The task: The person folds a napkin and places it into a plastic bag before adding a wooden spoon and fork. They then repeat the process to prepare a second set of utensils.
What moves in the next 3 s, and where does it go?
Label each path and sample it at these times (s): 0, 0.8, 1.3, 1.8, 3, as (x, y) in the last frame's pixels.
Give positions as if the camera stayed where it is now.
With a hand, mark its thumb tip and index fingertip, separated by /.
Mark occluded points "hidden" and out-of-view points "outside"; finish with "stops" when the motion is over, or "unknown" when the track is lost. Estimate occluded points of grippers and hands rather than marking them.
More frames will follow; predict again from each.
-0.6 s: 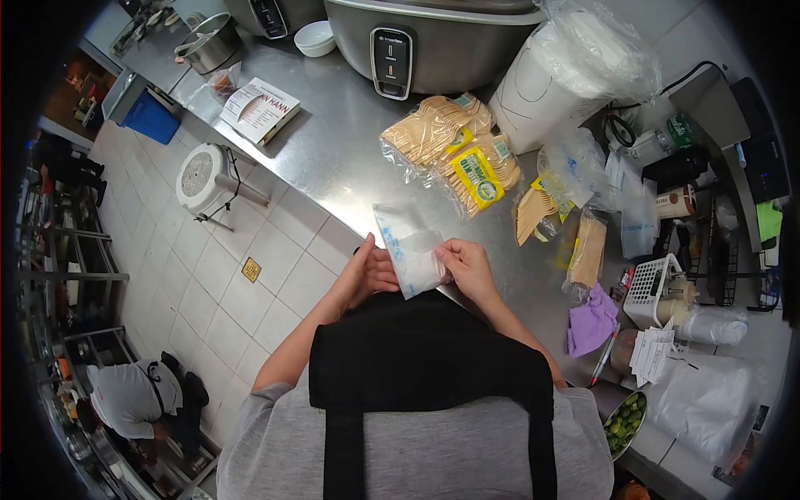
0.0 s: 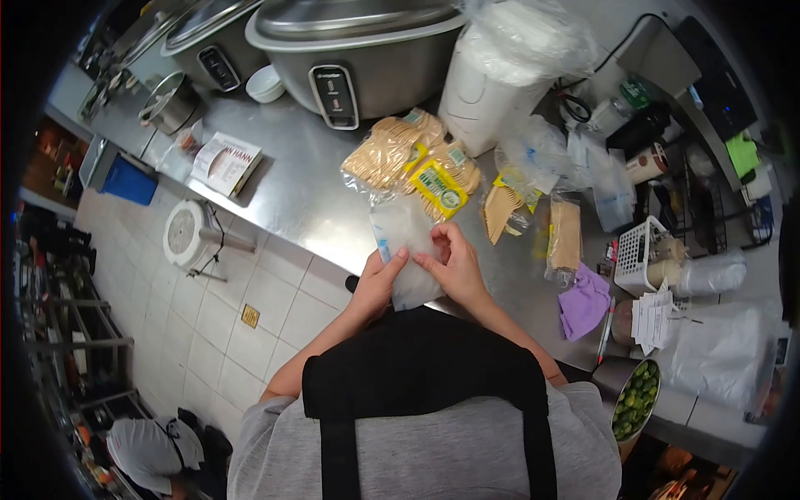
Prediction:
left hand: (402, 247)/(412, 243) (389, 237)/(399, 234) stops
right hand: (418, 253)/(429, 237) (750, 167)/(746, 170) (758, 141)/(755, 143) (757, 168)/(753, 172) (411, 238)/(420, 184)

